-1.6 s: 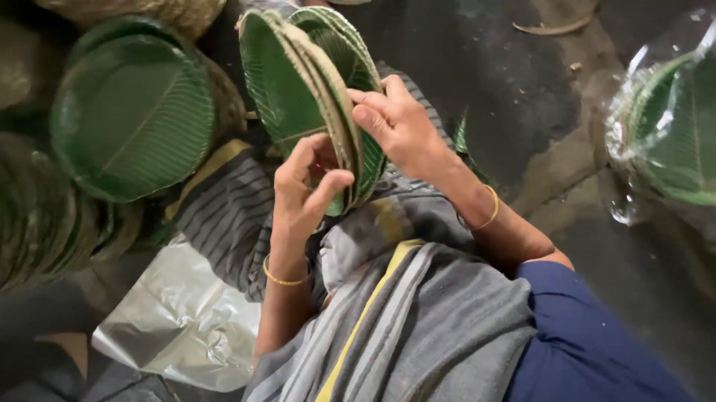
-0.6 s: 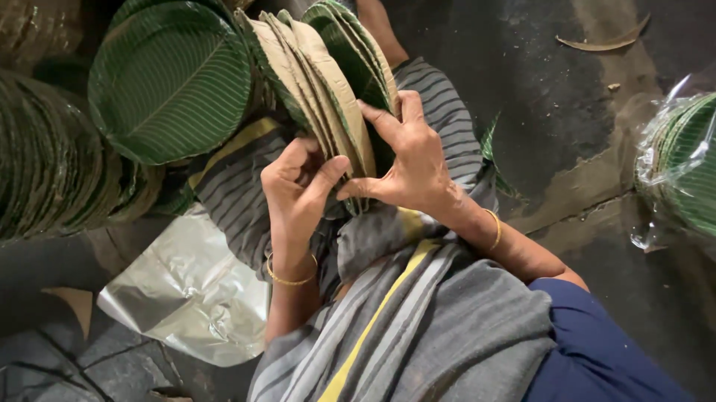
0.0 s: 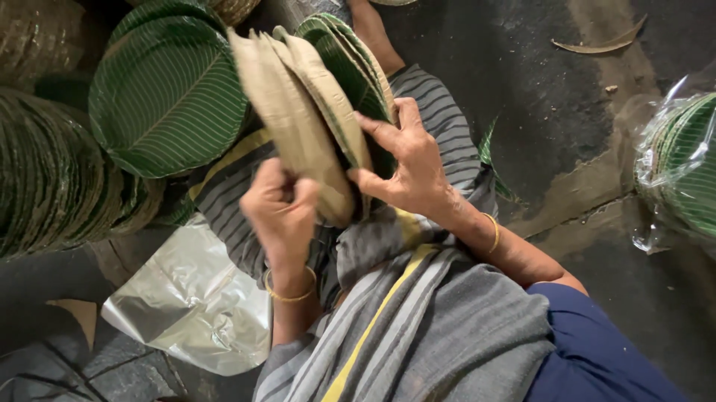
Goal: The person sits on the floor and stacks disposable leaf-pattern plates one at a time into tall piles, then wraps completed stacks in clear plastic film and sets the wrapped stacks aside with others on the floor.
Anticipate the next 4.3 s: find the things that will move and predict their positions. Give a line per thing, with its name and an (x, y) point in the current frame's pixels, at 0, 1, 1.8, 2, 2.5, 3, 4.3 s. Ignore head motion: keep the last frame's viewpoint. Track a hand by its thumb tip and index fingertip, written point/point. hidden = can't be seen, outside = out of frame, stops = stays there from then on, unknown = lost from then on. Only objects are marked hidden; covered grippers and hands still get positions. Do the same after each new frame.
stack of green leaf-pattern plates: (319, 112) (329, 99) (438, 97) (432, 97) (439, 100) (441, 107) (470, 91)
left hand: (296, 180)/(294, 170) (341, 166)/(328, 163) (293, 186)/(253, 141) (338, 170)/(351, 147) (379, 90)/(371, 77) (378, 113)/(371, 110) (413, 50)/(401, 58)
right hand: (354, 175)/(360, 112) (356, 182)/(360, 112) (488, 113)/(524, 40) (531, 91)/(520, 56) (496, 120)/(513, 89) (408, 128)/(455, 71) (417, 124)/(437, 49)

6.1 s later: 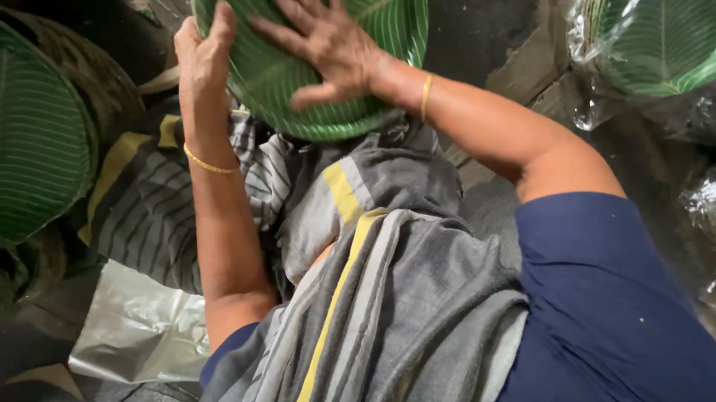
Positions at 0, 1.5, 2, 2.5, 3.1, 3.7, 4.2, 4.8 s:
stack of green leaf-pattern plates: (313, 45) (298, 20) (275, 35) (269, 35) (293, 48) stops
clear plastic bag: (140, 326) (140, 326) (140, 326) (129, 328) (164, 325) (94, 304) (84, 236) (104, 237)
left hand: (217, 8)/(229, 16) (197, 101)/(204, 102) outside/(231, 16) (145, 285)/(137, 289) (180, 291)/(179, 293) (165, 252)/(149, 250) (183, 235)/(155, 237) (186, 232)/(170, 233)
right hand: (291, 111)/(257, 17) (264, 34)/outside (260, 111)/(202, 26) (243, 103)/outside (238, 91)/(202, 20) (127, 245)/(132, 244) (169, 203)/(172, 200) (170, 208)/(176, 211)

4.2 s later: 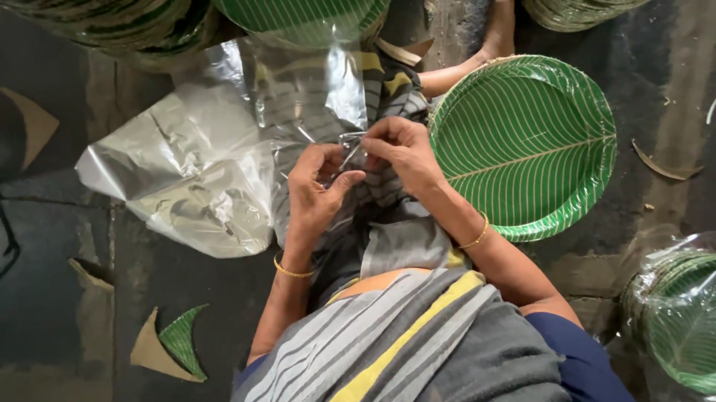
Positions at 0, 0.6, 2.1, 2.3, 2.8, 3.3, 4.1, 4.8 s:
clear plastic bag: (308, 100) (311, 114) (322, 197) (327, 182) (326, 117) (355, 120) (554, 182) (594, 35)
left hand: (362, 173)/(343, 153) (360, 172)/(349, 160) (337, 275)/(338, 269) (320, 259)/(317, 257) (359, 148)/(356, 137) (274, 63)/(286, 75) (475, 149)/(536, 148) outside
right hand: (365, 142)/(365, 142) (359, 144)/(352, 148) (353, 137)/(353, 128) (355, 136)/(355, 138) (357, 149)/(364, 152) (455, 130)/(449, 139) (596, 149)/(598, 119) (656, 104)/(679, 83)

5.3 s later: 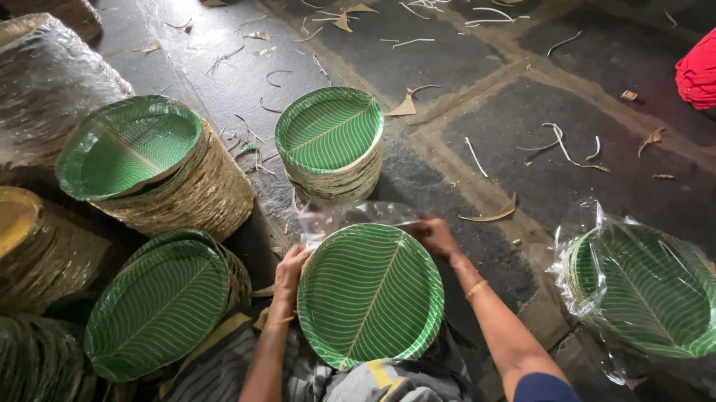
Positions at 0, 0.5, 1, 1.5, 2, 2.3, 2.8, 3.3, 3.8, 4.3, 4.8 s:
stack of green leaf-pattern plates: (370, 295) (362, 294) (383, 294) (379, 284) (394, 269) (396, 280) (518, 284) (610, 304) stops
clear plastic bag: (358, 220) (351, 221) (361, 234) (374, 289) (389, 288) (386, 284) (505, 284) (604, 306) stops
stack of green leaf-pattern plates: (329, 130) (329, 130) (329, 130) (329, 130) (329, 130) (329, 130) (329, 130) (329, 130) (339, 140) (352, 167) (319, 293)
left hand: (311, 258)/(314, 251) (285, 271)/(296, 272) (321, 254)/(311, 269) (346, 383)/(327, 380) (327, 305)/(309, 311) (318, 353)/(309, 354) (300, 356)/(295, 357) (327, 284)/(318, 285) (361, 177)/(350, 173) (328, 202)/(330, 207) (360, 322)/(361, 309)
right hand: (418, 236)/(412, 225) (405, 235)/(396, 231) (429, 249)/(413, 214) (456, 299)/(457, 295) (489, 288)/(491, 288) (439, 314)/(445, 298) (576, 313)/(564, 323) (449, 300)/(432, 304) (335, 337)/(337, 328) (375, 297)/(359, 275) (384, 290)/(353, 257)

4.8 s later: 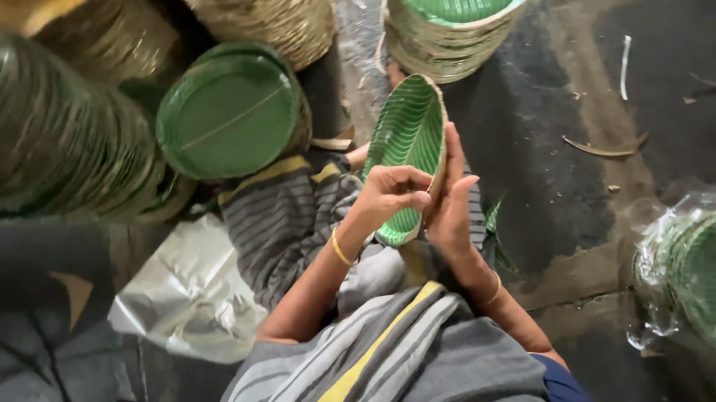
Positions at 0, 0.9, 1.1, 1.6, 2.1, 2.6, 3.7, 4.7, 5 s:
stack of green leaf-pattern plates: (405, 156) (453, 164) (422, 180) (404, 177) (413, 164) (424, 155) (441, 145) stops
single green leaf-pattern plate: hidden (476, 102) (626, 131) hidden hidden hidden hidden hidden hidden
few green leaf-pattern plates: (228, 116) (228, 116) (228, 116) (186, 104) (415, 166) (418, 160) hidden hidden hidden
left hand: (427, 197)/(432, 185) (397, 229)/(401, 221) (319, 195)/(334, 171) (186, 129)/(192, 138) (414, 251)/(413, 235) (355, 161)/(354, 154) (484, 19)/(488, 10) outside outside
right hand: (477, 177)/(448, 126) (543, 170)/(558, 122) (665, 198)/(677, 199) (466, 208)/(461, 176) (464, 191)/(503, 141) (467, 197)/(468, 177) (459, 194)/(473, 167) (459, 196)/(470, 168) (460, 195)/(468, 170)

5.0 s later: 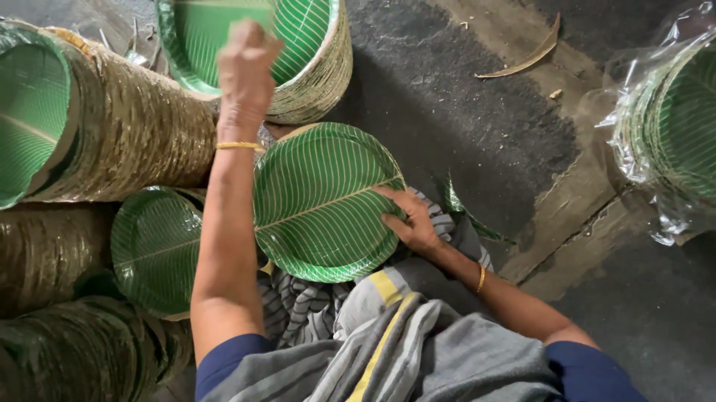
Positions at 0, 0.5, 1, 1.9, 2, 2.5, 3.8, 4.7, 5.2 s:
stack of green leaf-pattern plates: (329, 201) (329, 202) (330, 202) (347, 196) (341, 187) (348, 191) (260, 259) (229, 284) (234, 276)
small bunch of green leaf-pattern plates: (218, 33) (237, 34) (157, 62) (349, 192) (348, 180) (351, 183) hidden hidden hidden
small bunch of green leaf-pattern plates: hidden hidden (273, 41) (253, 89) (252, 102) (245, 181) hidden hidden hidden
left hand: (260, 39)/(281, 38) (294, 87)/(287, 87) (161, 88)/(141, 67) (284, 90)/(276, 84) unknown
right hand: (387, 216)/(379, 191) (386, 218)/(377, 193) (386, 213)/(381, 191) (446, 189)/(418, 184) (450, 184)/(423, 179) (449, 183)/(420, 178) (299, 209)/(299, 201) (265, 277)/(253, 232) (273, 287)/(255, 234)

